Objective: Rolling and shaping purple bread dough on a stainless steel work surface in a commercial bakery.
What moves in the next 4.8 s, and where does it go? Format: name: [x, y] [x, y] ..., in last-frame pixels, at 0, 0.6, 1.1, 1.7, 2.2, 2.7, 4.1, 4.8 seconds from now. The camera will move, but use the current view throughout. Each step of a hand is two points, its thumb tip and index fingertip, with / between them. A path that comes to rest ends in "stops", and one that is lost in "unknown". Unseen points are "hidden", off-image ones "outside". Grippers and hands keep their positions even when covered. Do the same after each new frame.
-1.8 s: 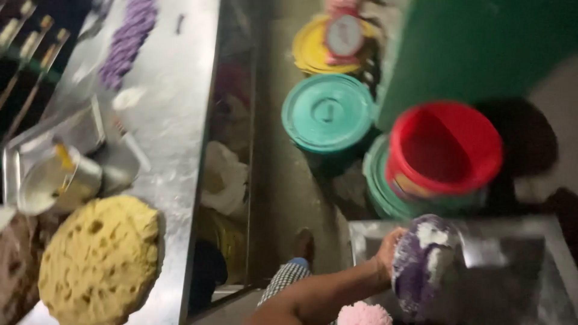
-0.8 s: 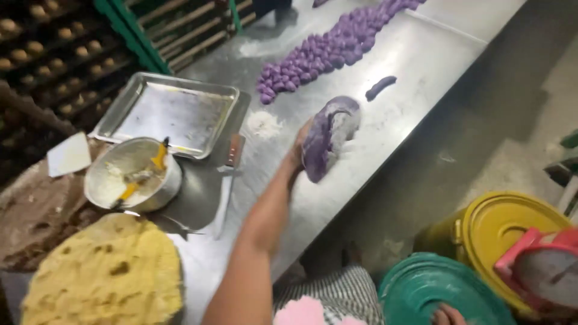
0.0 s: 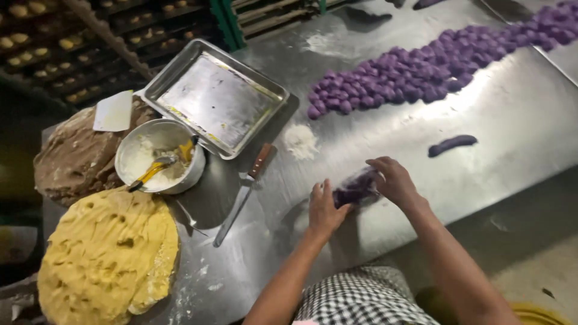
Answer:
large floured purple dough log: [356, 188] [356, 190] [367, 188] [359, 192] [362, 191] [347, 158] [361, 208] [370, 203]
short dark purple dough roll: [452, 144] [452, 144] [452, 144] [452, 144] [452, 144] [452, 144] [427, 127] [443, 125]
left hand: [351, 210]/[327, 179] [273, 240]/[262, 238] [365, 214]/[339, 194] [339, 271]/[313, 273] [370, 218]/[346, 193] [345, 135]/[328, 121] [427, 191]/[403, 174] [395, 225]/[386, 201]
right hand: [370, 183]/[366, 158] [334, 132]/[331, 130] [384, 155]/[381, 137] [307, 147]/[302, 145] [380, 166]/[371, 157] [358, 136]/[366, 117] [441, 124]/[448, 99] [427, 187]/[424, 162]

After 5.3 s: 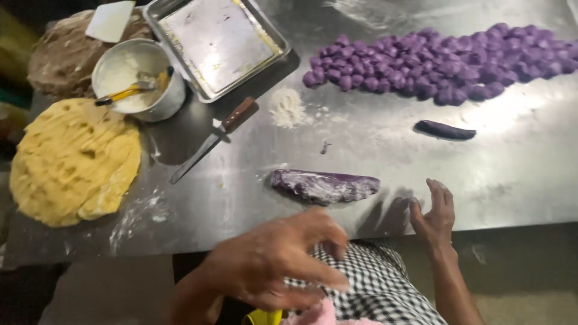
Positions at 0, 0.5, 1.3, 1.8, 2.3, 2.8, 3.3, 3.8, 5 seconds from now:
large floured purple dough log: [323, 186] [323, 186] [323, 186] [323, 186] [323, 186] [323, 186] [323, 186] [323, 186] [357, 185]
left hand: [314, 299]/[339, 284] [318, 172]/[340, 161] [418, 285]/[431, 294] [338, 257]/[337, 245] [303, 298]/[296, 284] outside unknown
right hand: [415, 202]/[431, 182] [423, 193]/[432, 173] [438, 187]/[446, 171] [424, 181]/[434, 165] [415, 197]/[420, 177] [477, 208]/[482, 206] unknown

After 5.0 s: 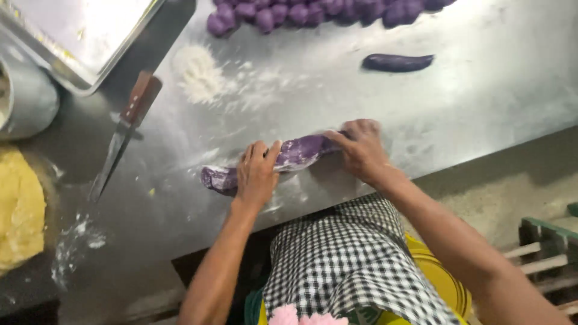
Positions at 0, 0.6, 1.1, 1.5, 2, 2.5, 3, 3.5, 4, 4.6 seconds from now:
large floured purple dough log: [287, 155] [395, 131] [407, 132] [389, 90] [378, 108] [390, 153] [341, 95] stops
short dark purple dough roll: [398, 62] [395, 55] [487, 26] [487, 26] [487, 26] [487, 26] [487, 26] [487, 26] [487, 26] [497, 18]
left hand: [283, 174]/[281, 140] [463, 134]/[447, 89] [465, 132]/[450, 103] [391, 67]/[361, 50] [357, 96]/[344, 70] [412, 163]/[393, 125] [540, 65]/[514, 43] outside outside [575, 78]/[568, 74]
right hand: [353, 152]/[336, 129] [437, 59]/[437, 28] [478, 133]/[478, 96] [456, 48]/[465, 10] [385, 89]/[392, 48] [485, 142]/[478, 114] outside outside outside [554, 11]/outside

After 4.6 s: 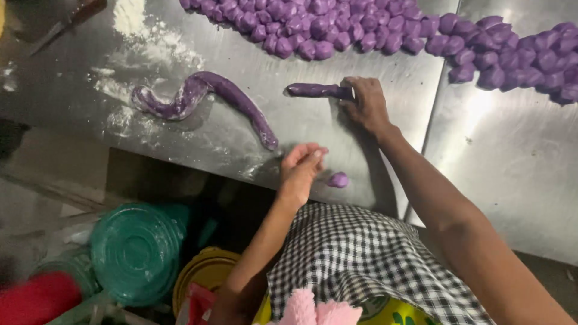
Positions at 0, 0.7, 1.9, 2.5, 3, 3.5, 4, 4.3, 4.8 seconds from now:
small light purple dough piece: [339, 181] [321, 166] [366, 186] [376, 199] [369, 195] [358, 182] [374, 182] [380, 181] [392, 176]
left hand: [314, 154]/[317, 150] [316, 178]/[319, 165] [361, 186]/[362, 179] [378, 210]/[379, 192] [372, 208]/[371, 191] [355, 188]/[356, 176] [368, 185]/[372, 174] [369, 194]/[379, 180] [365, 192]/[373, 170]
right hand: [347, 105]/[348, 83] [326, 106]/[328, 95] [381, 209]/[381, 197] [384, 214]/[387, 201] [375, 208]/[373, 196] [365, 198]/[369, 174] [379, 198]/[381, 177] [379, 191]/[382, 182] [388, 184]/[386, 176]

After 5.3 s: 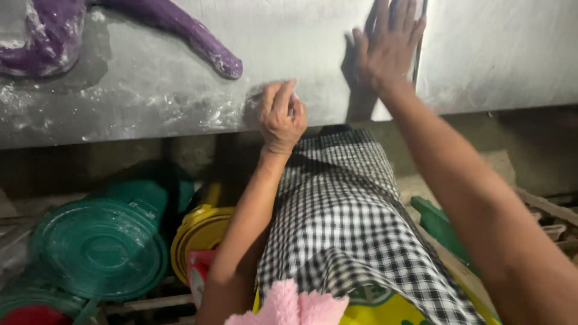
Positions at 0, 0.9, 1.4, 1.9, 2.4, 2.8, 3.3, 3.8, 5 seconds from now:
short dark purple dough roll: hidden outside outside outside outside [195, 23] stops
small light purple dough piece: [390, 70] [450, 71] outside stops
small light purple dough piece: hidden hidden hidden [356, 135] [238, 208] [253, 124] [372, 103] [358, 91] [334, 87]
left hand: [292, 94]/[292, 79] [425, 5]/outside outside [362, 143]/[354, 138] [241, 210]/[231, 200] [251, 129]/[251, 120] [373, 127]/[369, 87] [348, 92]/[343, 81] [302, 117]/[299, 82]
right hand: [359, 34]/[379, 12] [520, 70]/[526, 44] outside [405, 28]/[402, 9] outside outside [377, 110]/[385, 91] [371, 108]/[364, 83] [334, 83]/[334, 86]

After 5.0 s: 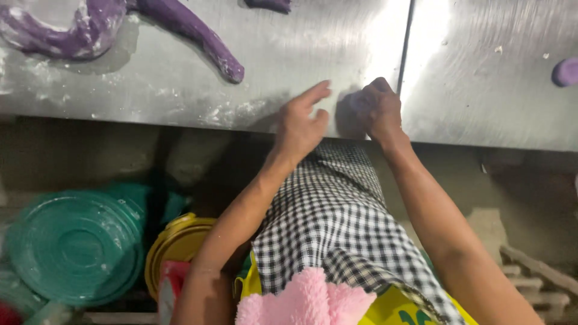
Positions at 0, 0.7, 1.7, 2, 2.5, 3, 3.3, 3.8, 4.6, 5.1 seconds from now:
large floured purple dough log: [126, 7] [126, 7] [126, 7] [126, 7] [126, 7] [167, 53] [180, 62] [164, 37] stops
small light purple dough piece: [361, 103] hidden [317, 143] outside hidden hidden hidden hidden hidden hidden
small light purple dough piece: hidden hidden outside [333, 60] [280, 159] [200, 197] [194, 169] [325, 144] [358, 146] hidden
left hand: [324, 111]/[329, 80] [323, 104]/[334, 93] [342, 1]/outside [330, 54]/[337, 48] [277, 161]/[271, 148] [199, 197]/[197, 187] [194, 170]/[193, 164] [328, 163]/[322, 133] [358, 158]/[355, 139] [318, 159]/[319, 119]
right hand: [362, 99]/[362, 101] [406, 76]/[456, 59] [323, 133]/[317, 138] [567, 135]/[566, 128] [407, 124]/[402, 110] [220, 90]/[226, 74] [231, 85]/[230, 75] [333, 148]/[334, 139] [363, 152]/[362, 137] [325, 144]/[324, 132]

